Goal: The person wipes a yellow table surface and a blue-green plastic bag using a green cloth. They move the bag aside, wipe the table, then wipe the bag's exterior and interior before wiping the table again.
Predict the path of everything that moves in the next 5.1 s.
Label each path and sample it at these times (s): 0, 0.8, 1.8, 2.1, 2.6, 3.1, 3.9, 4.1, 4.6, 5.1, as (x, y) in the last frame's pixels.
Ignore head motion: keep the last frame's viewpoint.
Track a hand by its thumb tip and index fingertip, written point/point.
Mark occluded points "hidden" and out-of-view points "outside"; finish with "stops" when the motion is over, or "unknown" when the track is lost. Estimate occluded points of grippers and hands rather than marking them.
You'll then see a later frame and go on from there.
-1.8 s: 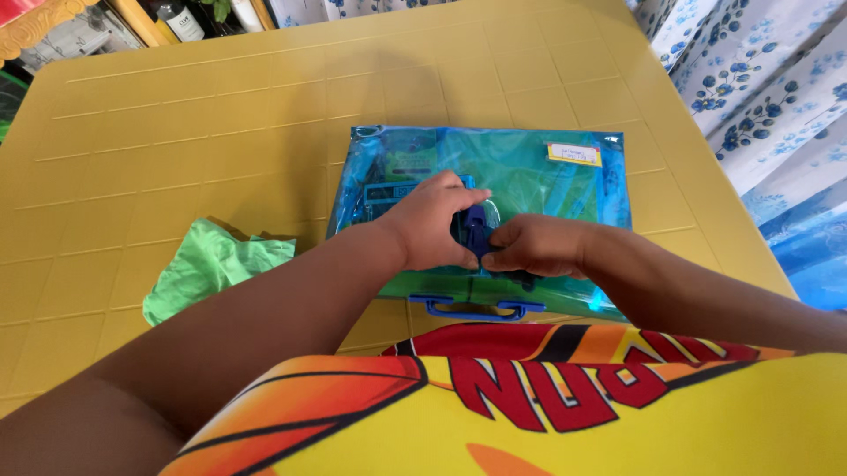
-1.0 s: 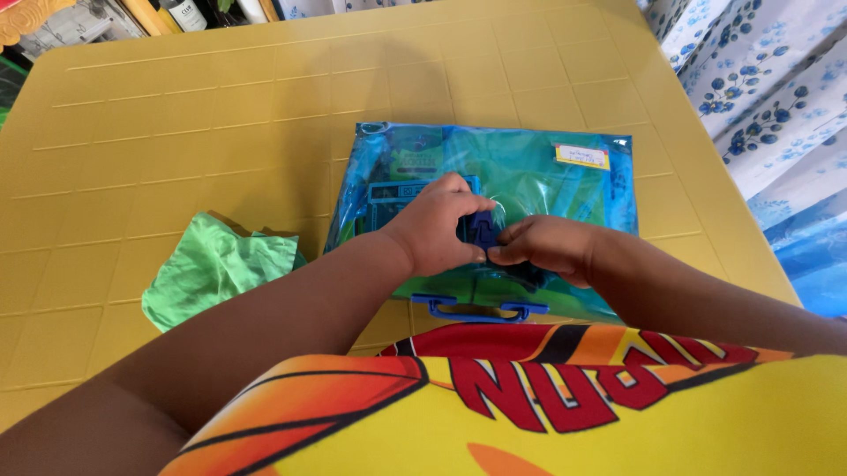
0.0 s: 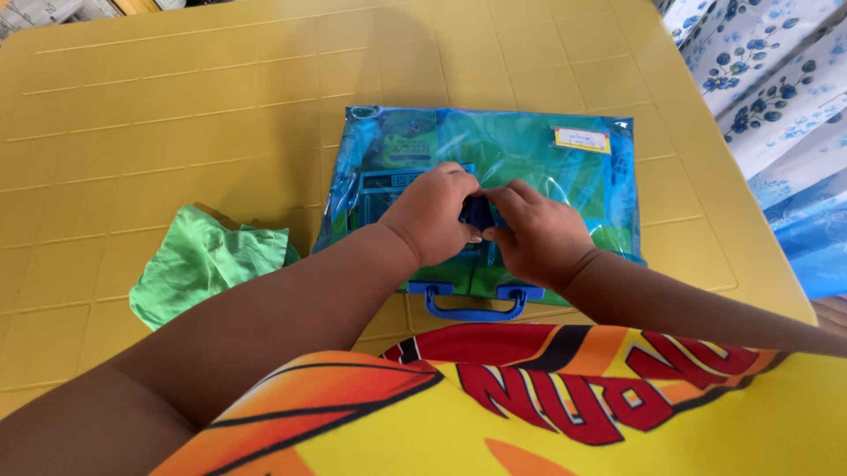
blue-green plastic document bag: (482, 200) (484, 207) (481, 206) (483, 206) (477, 205) (464, 202) (458, 196) (461, 196) (458, 194) (447, 204)
light green cloth: (203, 262) (203, 262) (192, 282) (222, 213) (396, 153) (294, 148) (315, 95) (366, 27) (398, 111) (448, 133)
left hand: (476, 238)/(476, 204) (408, 248)/(405, 195) (262, 260)/(222, 231) (214, 170)/(202, 163) (459, 182)/(450, 149) (333, 125)/(307, 109) (321, 126)/(297, 121) (373, 71)/(344, 25) (402, 131)/(408, 123) (486, 179)/(512, 160)
right hand: (490, 234)/(482, 198) (583, 269)/(583, 250) (511, 225)/(535, 161) (511, 227)/(535, 162) (505, 222)/(531, 157) (495, 221)/(520, 154) (489, 217)/(514, 150) (489, 217)/(513, 150) (489, 216)/(510, 149) (484, 228)/(506, 164)

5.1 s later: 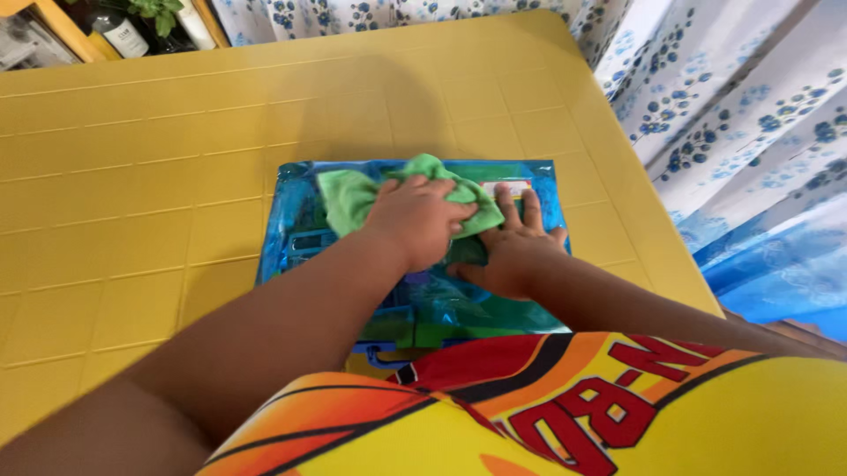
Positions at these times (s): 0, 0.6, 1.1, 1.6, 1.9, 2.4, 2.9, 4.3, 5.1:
blue-green plastic document bag: (414, 251) (418, 258) (409, 240) (382, 230) (382, 235) (387, 234) (374, 242) (370, 253) (367, 252)
light green cloth: (404, 196) (368, 218) (318, 189) (438, 187) (385, 171) (335, 173) (257, 238) (278, 268) (255, 263)
left hand: (453, 227)/(478, 208) (408, 237)/(418, 236) (318, 194)/(323, 179) (473, 216)/(485, 213) (430, 169)/(434, 157) (333, 176)/(346, 165) (266, 224)/(276, 207) (315, 283)/(328, 256) (285, 256)/(298, 236)
right hand: (451, 276)/(472, 210) (444, 274)/(470, 206) (534, 211)/(529, 222) (533, 227)/(523, 202) (525, 240)/(515, 236) (521, 248)/(516, 238) (517, 248)/(517, 245) (395, 297)/(384, 233) (389, 301)/(380, 234)

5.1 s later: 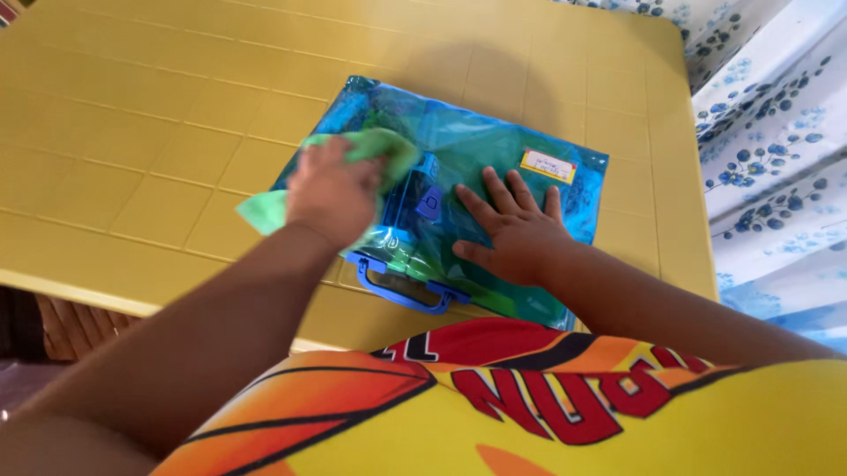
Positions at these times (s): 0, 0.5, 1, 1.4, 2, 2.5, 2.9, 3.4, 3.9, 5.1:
blue-green plastic document bag: (446, 198) (455, 210) (450, 198) (454, 200) (468, 209) (485, 213) (486, 200) (486, 198) (470, 204) (457, 213)
light green cloth: (341, 180) (383, 169) (319, 139) (404, 153) (520, 187) (540, 127) (604, 194) (624, 214) (460, 102) (439, 168)
left hand: (371, 181)/(385, 167) (406, 169)/(409, 170) (322, 128)/(326, 121) (432, 165)/(444, 163) (531, 211)/(547, 220) (558, 132)/(575, 132) (608, 225)/(634, 238) (632, 252)/(644, 260) (474, 109)/(476, 107) (472, 191)/(486, 189)
right hand: (455, 249)/(461, 186) (436, 236)/(457, 170) (432, 246)/(453, 177) (438, 250)/(457, 179) (596, 225)/(634, 212) (635, 273)/(627, 279) (619, 303)/(624, 308) (611, 309)/(619, 319) (600, 309)/(610, 314) (605, 253)/(625, 266)

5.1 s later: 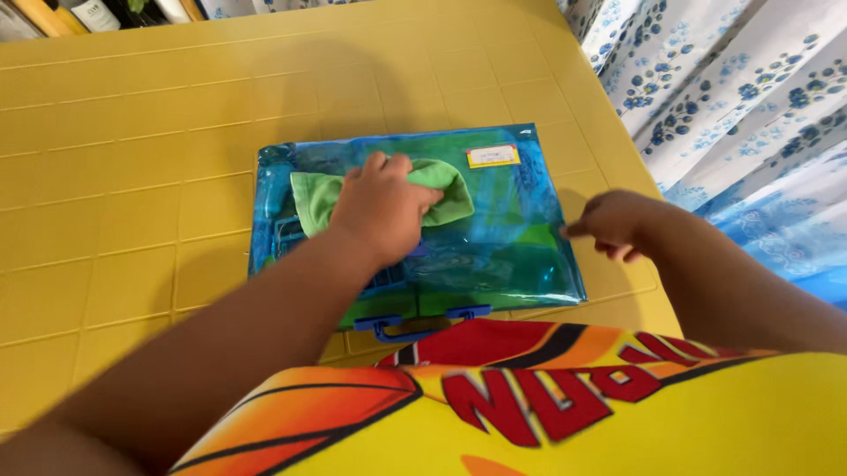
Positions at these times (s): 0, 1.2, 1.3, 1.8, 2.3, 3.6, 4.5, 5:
blue-green plastic document bag: (413, 227) (435, 198) (437, 192) (459, 170) (448, 181) (420, 163) (409, 156) (407, 153)
light green cloth: (381, 196) (234, 276) (241, 276) (254, 285) (244, 287) (300, 100) (396, 97) (269, 25)
left hand: (420, 210)/(433, 204) (265, 259)/(269, 243) (270, 258)/(273, 242) (283, 269)/(286, 251) (280, 272)/(279, 254) (302, 82)/(264, 40) (390, 117)/(422, 62) (315, 47)/outside
right hand: (560, 232)/(582, 238) (425, 309)/(407, 258) (423, 300)/(405, 247) (463, 280)/(447, 242) (462, 268)/(463, 261) (410, 93)/(441, 35) (468, 142)/(474, 107) (470, 137)/(474, 102)

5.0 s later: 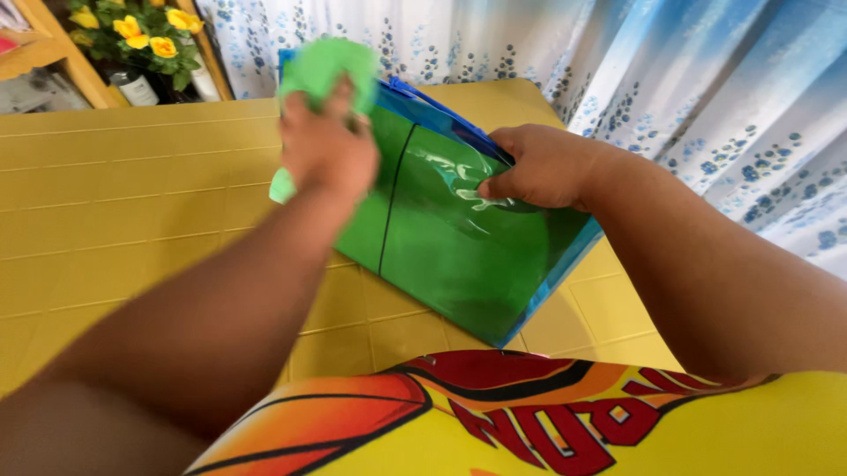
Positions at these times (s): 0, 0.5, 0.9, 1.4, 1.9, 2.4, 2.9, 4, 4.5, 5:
blue-green plastic document bag: (430, 205) (433, 205) (439, 209) (437, 208) (439, 210) (439, 196) (449, 192) (470, 192) (449, 212) (437, 214)
light green cloth: (324, 103) (337, 111) (434, 157) (322, 96) (318, 95) (357, 146) (451, 206) (476, 152) (430, 156) (410, 150)
left hand: (358, 121)/(346, 79) (345, 125)/(354, 86) (439, 184)/(471, 162) (327, 89)/(332, 69) (325, 92)/(331, 65) (362, 142)/(361, 101) (444, 219)/(462, 174) (484, 177)/(519, 127) (439, 165)/(463, 118) (412, 162)/(433, 124)
right hand: (484, 194)/(485, 169) (487, 196)/(490, 169) (487, 197)/(491, 170) (492, 194)/(492, 166) (495, 196)/(494, 167) (497, 192)/(501, 164) (505, 189)/(511, 167) (536, 202)/(566, 179) (575, 251)/(578, 226) (544, 263)/(548, 239)

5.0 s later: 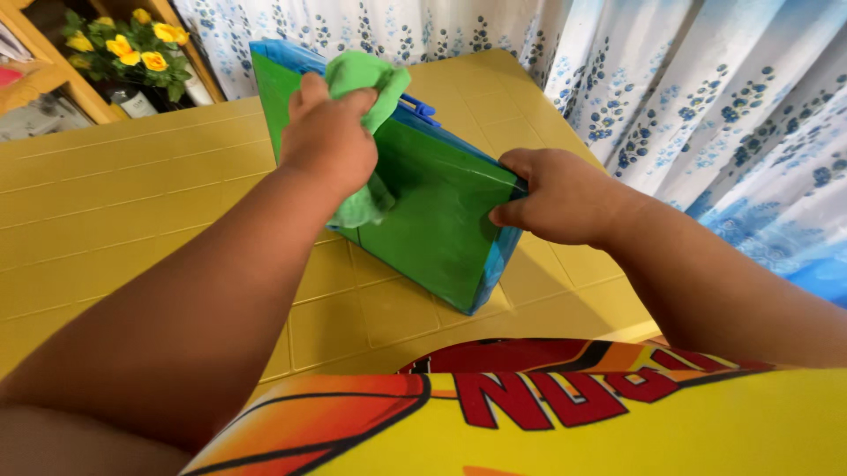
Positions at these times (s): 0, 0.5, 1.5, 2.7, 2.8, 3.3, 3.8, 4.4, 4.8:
blue-green plastic document bag: (392, 185) (373, 183) (365, 178) (386, 194) (389, 193) (383, 200) (381, 191) stops
light green cloth: (360, 126) (426, 157) (413, 161) (302, 134) (305, 134) (314, 144) (360, 192) (314, 157) (309, 153)
left hand: (363, 137)/(379, 97) (420, 165)/(447, 136) (411, 161)/(437, 141) (227, 28)/(268, 21) (228, 23)/(269, 17) (335, 64)/(338, 58) (392, 131)/(377, 113) (345, 120)/(368, 105) (353, 102)/(362, 77)
right hand: (498, 218)/(502, 196) (476, 222)/(482, 204) (462, 218)/(460, 200) (463, 220)/(461, 190) (465, 220)/(461, 191) (460, 220)/(457, 190) (441, 207)/(459, 202) (436, 204)/(455, 203) (439, 202)/(454, 198)

